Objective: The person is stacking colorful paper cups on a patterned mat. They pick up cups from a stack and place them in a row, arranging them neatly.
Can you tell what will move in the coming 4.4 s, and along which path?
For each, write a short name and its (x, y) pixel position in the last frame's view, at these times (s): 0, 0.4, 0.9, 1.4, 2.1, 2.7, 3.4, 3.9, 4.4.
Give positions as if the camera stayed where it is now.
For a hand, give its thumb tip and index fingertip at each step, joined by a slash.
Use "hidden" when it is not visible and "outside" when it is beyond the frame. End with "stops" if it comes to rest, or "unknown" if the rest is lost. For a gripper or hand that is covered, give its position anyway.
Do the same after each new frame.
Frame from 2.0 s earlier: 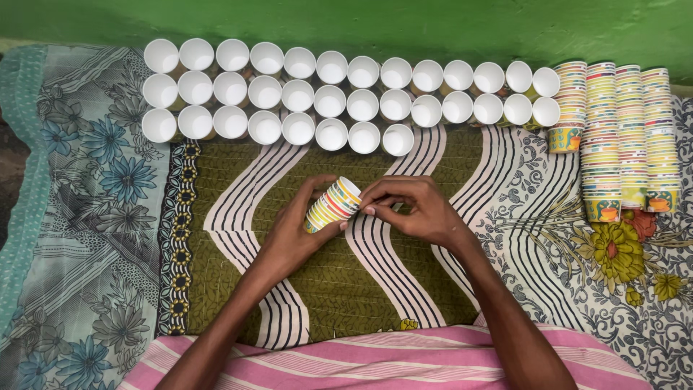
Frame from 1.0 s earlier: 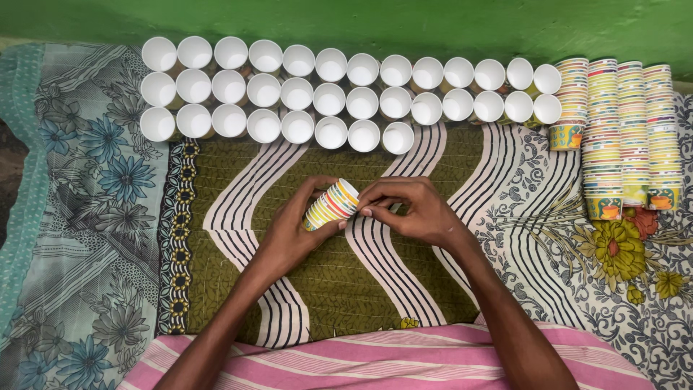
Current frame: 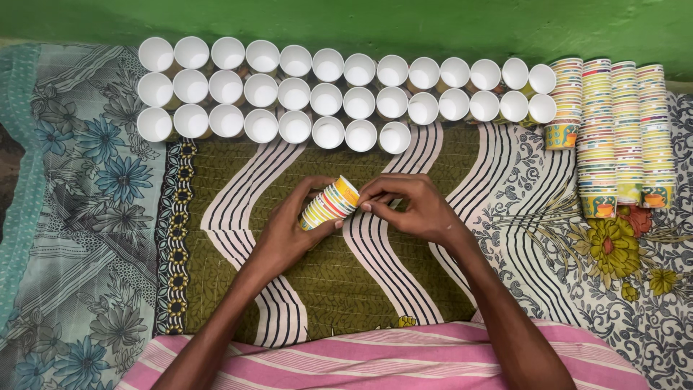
yellow paper cup: (344, 192) (345, 189) (347, 190) (382, 166) (434, 145) (429, 144) stops
right hand: (367, 205)/(360, 200) (370, 201)/(364, 195) (374, 199)/(364, 193) (406, 178)/(397, 171) (449, 156)/(443, 144) (439, 161)/(433, 152) (437, 162)/(433, 153) (437, 161)/(431, 153) (433, 165)/(425, 157)

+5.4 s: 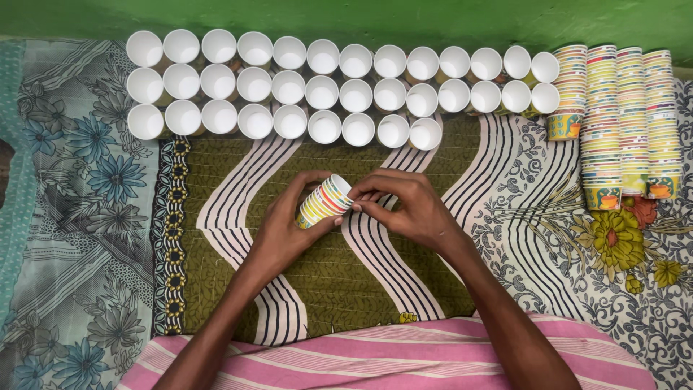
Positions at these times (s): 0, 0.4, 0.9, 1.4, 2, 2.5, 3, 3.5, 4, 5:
teal and orange paper cup: (340, 188) (340, 187) (340, 185) (343, 180) (344, 179) (350, 173) (404, 146) (478, 129) (470, 134) (462, 131)
left hand: (340, 224)/(329, 177) (338, 223)/(325, 176) (338, 221)/(324, 175) (336, 218)/(320, 173) (338, 220)/(322, 174) (333, 213)/(314, 168) stops
right hand: (359, 207)/(353, 195) (358, 209)/(352, 199) (361, 204)/(355, 197) (369, 195)/(361, 188) (370, 195)/(361, 189) (377, 190)/(367, 182) (424, 167)/(416, 155) (488, 147)/(484, 140) (478, 153)/(473, 146) (467, 151)/(463, 145)

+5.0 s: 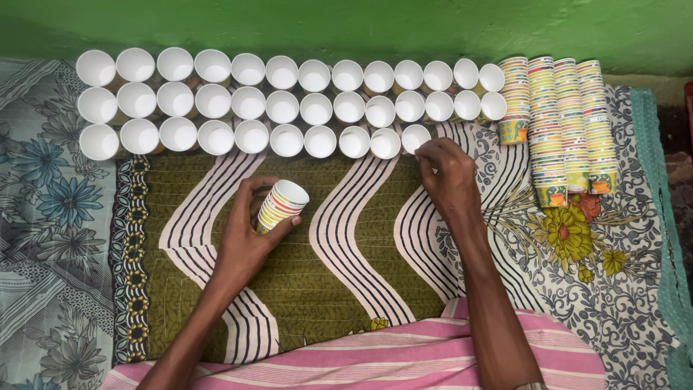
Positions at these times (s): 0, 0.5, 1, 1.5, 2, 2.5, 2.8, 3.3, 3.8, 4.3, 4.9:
short stack of colorful paper cups: (281, 206) (283, 206) (283, 207) (287, 208) (289, 206) (296, 213) (297, 214) (299, 216) (295, 215) stops
teal and yellow paper cup: (290, 195) (291, 195) (290, 195) (295, 196) (296, 193) (305, 198) (306, 200) (311, 203) (316, 194) (344, 165) (439, 124)
left hand: (298, 221)/(275, 180) (298, 222)/(274, 181) (299, 221)/(275, 181) (303, 223)/(282, 183) (305, 222)/(281, 181) (312, 231)/(291, 187) (313, 232)/(294, 189) (315, 234)/(299, 191) (313, 233)/(295, 189) (311, 230)/(294, 188) (309, 228)/(292, 185)
right hand: (421, 159)/(417, 153) (422, 157)/(416, 153) (423, 157)/(417, 150) (395, 160)/(389, 153) (329, 197)/(322, 185) (314, 216)/(310, 184) (312, 220)/(309, 185) (317, 224)/(315, 188) (328, 212)/(325, 179) (355, 183)/(357, 148) (436, 138)/(457, 115)

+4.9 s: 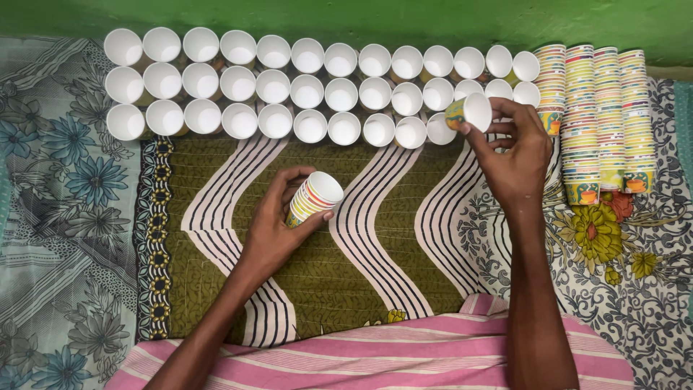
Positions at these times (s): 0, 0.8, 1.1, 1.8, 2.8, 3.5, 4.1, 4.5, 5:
teal and yellow paper cup: (469, 114) (474, 132) stops
lime green paper cup: (325, 188) (324, 191) (324, 190) (323, 191) (325, 192) (328, 195) (330, 199) stops
left hand: (329, 217)/(312, 173) (328, 220)/(311, 175) (328, 220)/(311, 176) (328, 221)/(311, 176) (329, 220)/(311, 182) (330, 222)/(314, 183) (336, 227)/(319, 187) stops
right hand: (464, 128)/(488, 105) (463, 143)/(496, 123) (459, 144)/(488, 125) (460, 148)/(487, 122) (411, 148)/(419, 119) (334, 221)/(328, 178) (334, 224)/(331, 183) (337, 223)/(335, 184) (340, 225)/(338, 186)

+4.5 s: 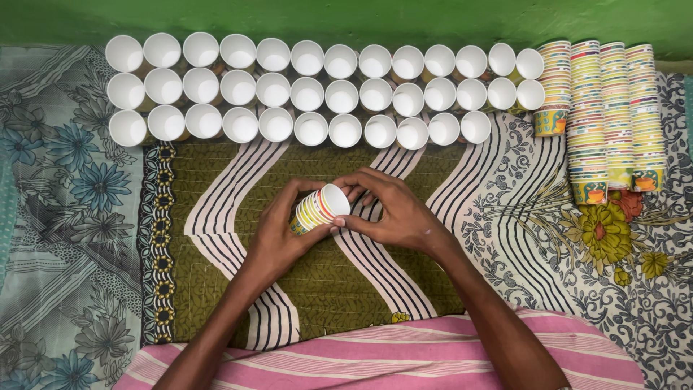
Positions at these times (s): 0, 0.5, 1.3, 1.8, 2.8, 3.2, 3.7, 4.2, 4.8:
right hand: (339, 225)/(337, 186) (342, 226)/(340, 187) (343, 220)/(340, 180) (345, 210)/(344, 200) (350, 215)/(346, 202) (351, 215)/(349, 201) (352, 215)/(349, 203) (357, 219)/(354, 207) (364, 201)/(363, 189)

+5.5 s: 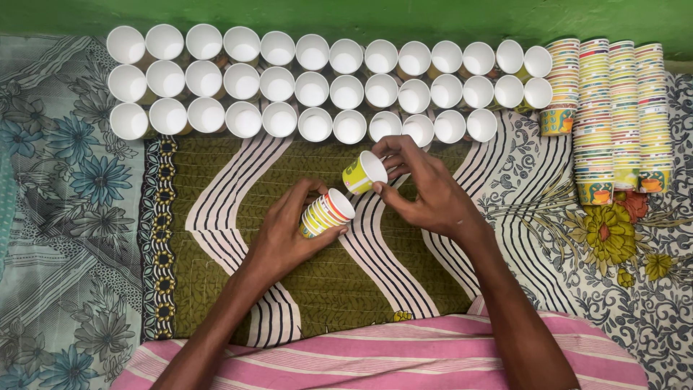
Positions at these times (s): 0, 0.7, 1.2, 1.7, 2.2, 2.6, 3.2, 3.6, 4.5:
lime green paper cup: (364, 173) (513, 108) (532, 117) (517, 129) (513, 130) stops
right hand: (376, 187)/(381, 150) (518, 113)/(551, 111) (532, 120)/(572, 107) (512, 131)/(546, 118) (498, 139)/(539, 124) (505, 153)/(521, 147) (514, 143)/(514, 141) (521, 154)/(519, 152) (368, 201)/(365, 192)

